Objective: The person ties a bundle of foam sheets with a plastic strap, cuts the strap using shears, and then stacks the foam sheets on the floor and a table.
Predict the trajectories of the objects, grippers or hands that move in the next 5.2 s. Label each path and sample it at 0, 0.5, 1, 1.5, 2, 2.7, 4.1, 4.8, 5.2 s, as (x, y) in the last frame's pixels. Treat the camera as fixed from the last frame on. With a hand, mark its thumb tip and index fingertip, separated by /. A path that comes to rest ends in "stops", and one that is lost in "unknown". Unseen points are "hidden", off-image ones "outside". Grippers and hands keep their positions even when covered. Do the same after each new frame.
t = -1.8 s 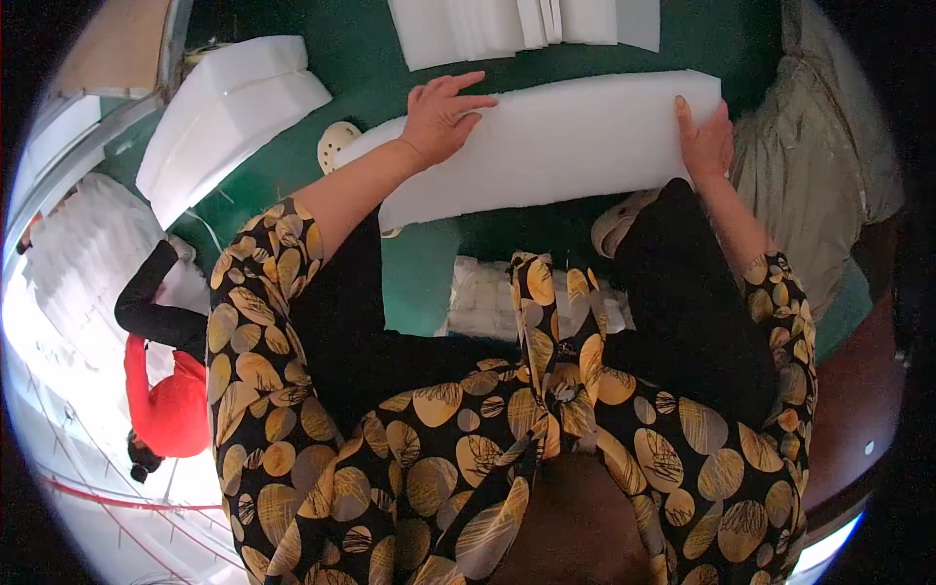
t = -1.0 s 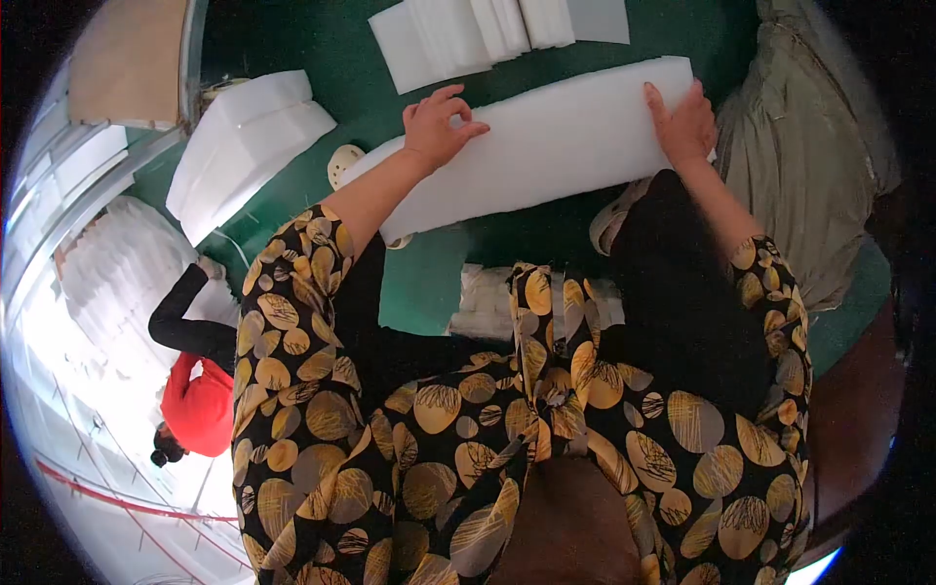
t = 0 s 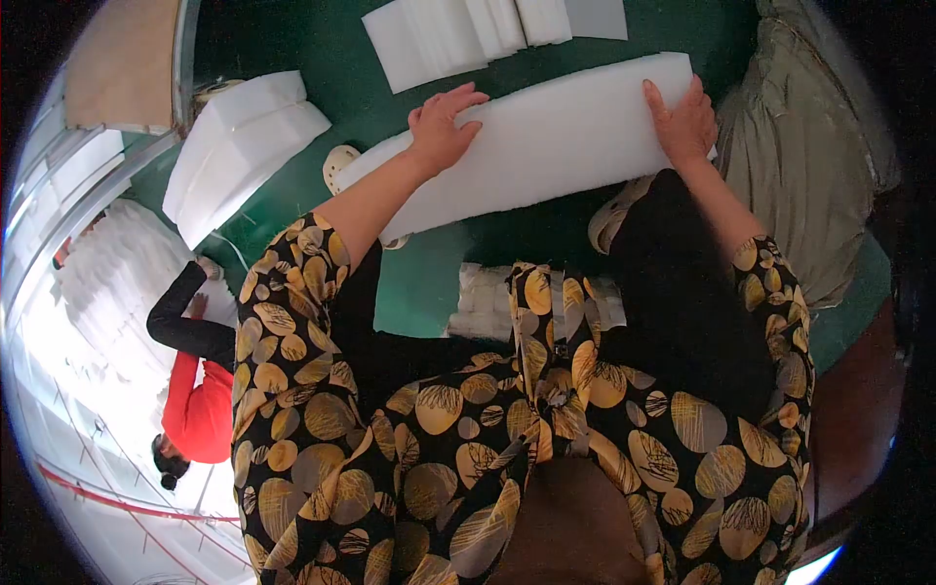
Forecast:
left hand: (476, 129)/(482, 102) (477, 127)/(485, 112) (505, 123)/(485, 114) (500, 115)/(491, 105) (496, 116)/(507, 103) (494, 114)/(501, 106) (523, 119)/(508, 109) (524, 114)/(534, 90) (521, 113)/(531, 96)

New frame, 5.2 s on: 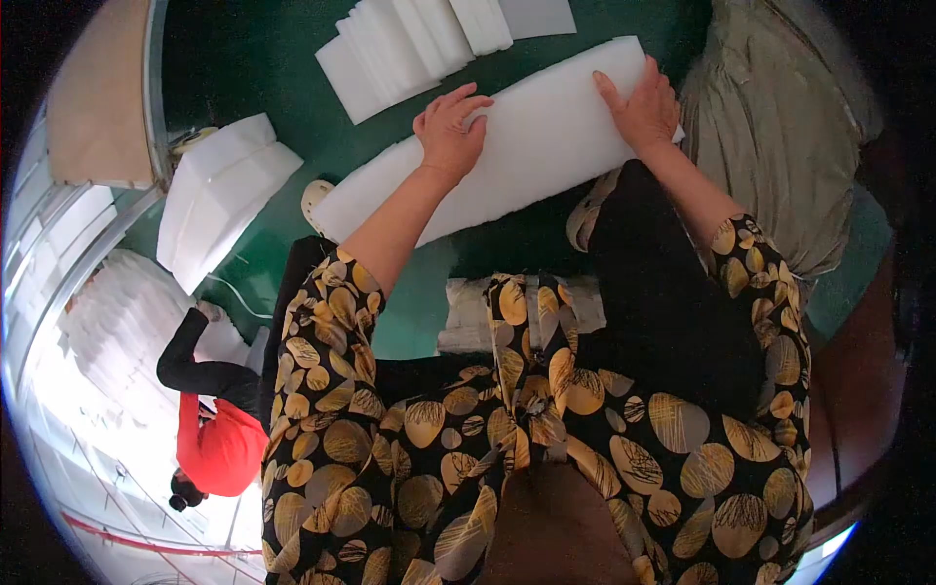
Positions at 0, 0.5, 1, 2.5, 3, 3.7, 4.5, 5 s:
left hand: (482, 124)/(489, 104) (507, 119)/(491, 109) (507, 114)/(490, 106) (530, 97)/(515, 97) (528, 94)/(523, 81) (539, 95)/(539, 83) (554, 85)/(540, 83) (551, 82)/(563, 69)

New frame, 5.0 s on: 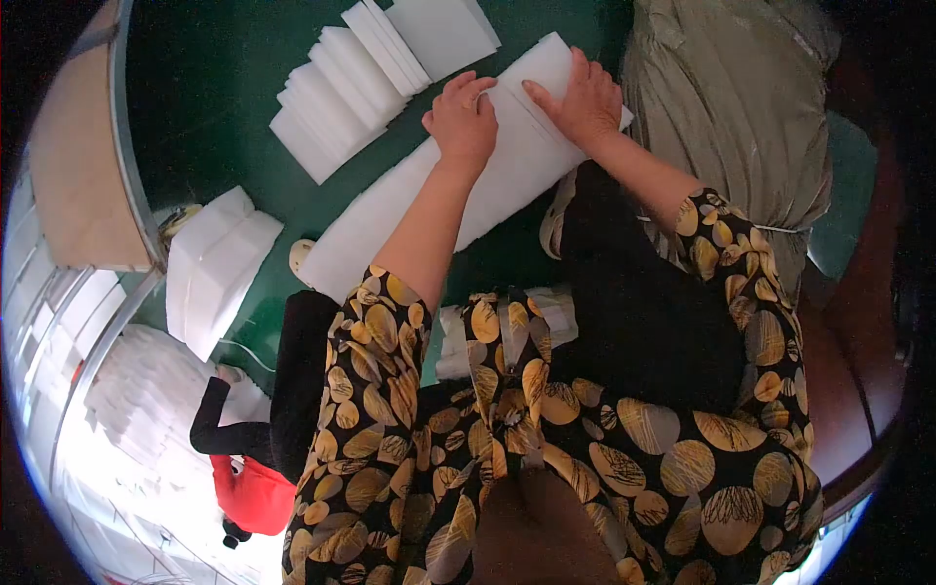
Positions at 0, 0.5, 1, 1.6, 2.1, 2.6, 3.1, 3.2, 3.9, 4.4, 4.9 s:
row of white foam sheets: (379, 78) (379, 78) (379, 78) (379, 78) (379, 78) (379, 78) (379, 78) (379, 78) (379, 78) (379, 78) (372, 101)
small stack of white foam sheets: (559, 85) (559, 79) (558, 85) (555, 10) (587, 32) (567, 49) (558, 18) (556, 13) outside outside outside
left hand: (483, 100)/(492, 84) (504, 99)/(498, 84) (506, 98)/(507, 88) (529, 100)/(527, 92) (547, 120)/(550, 118) (539, 135)/(542, 121) (487, 107)/(472, 77) (482, 103)/(466, 74) (494, 110)/(481, 77) (429, 82)/(429, 68) (462, 35)/(459, 18)
right hand: (529, 90)/(579, 51) (534, 102)/(577, 46) (548, 114)/(572, 43) (550, 17)/outside (578, 35)/outside (570, 63)/outside (575, 55)/outside (567, 49)/outside (527, 32)/outside outside outside

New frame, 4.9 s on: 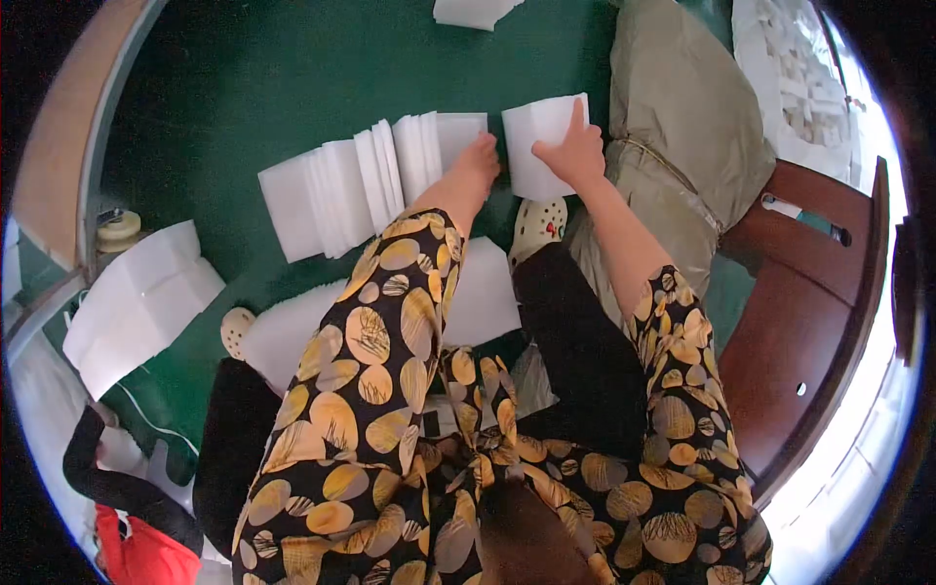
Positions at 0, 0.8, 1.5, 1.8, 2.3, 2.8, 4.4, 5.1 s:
row of white foam sheets: (373, 178) (367, 198) (347, 201) (352, 191) (360, 189) (412, 203) stops
small stack of white foam sheets: (544, 145) (474, 167) (421, 179) (435, 164) (441, 158) hidden hidden hidden
thick stack of white foam sheets: (474, 12) (474, 12) (474, 12) (474, 12) (474, 12) (474, 12) outside hidden
left hand: (482, 180)/(489, 163) (289, 201)/(272, 187) (258, 200)/(284, 202) (248, 196)/(278, 197) (264, 216)/(280, 221) (274, 183)/(230, 158) outside unknown
right hand: (537, 145)/(584, 99) (461, 175)/(505, 105) (431, 171)/(462, 142) (461, 138)/(457, 129) (467, 108)/(457, 117) (536, 74)/(534, 83) outside unknown

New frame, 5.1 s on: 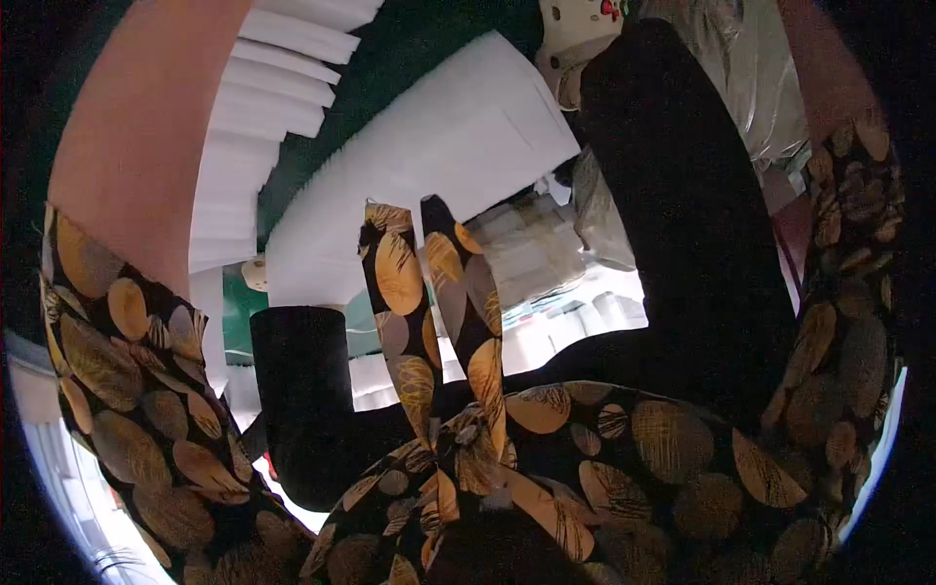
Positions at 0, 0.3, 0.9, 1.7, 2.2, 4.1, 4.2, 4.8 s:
row of white foam sheets: (271, 102) (271, 102) (271, 102) (545, 367) (549, 359) (523, 352) (517, 350) (514, 347)

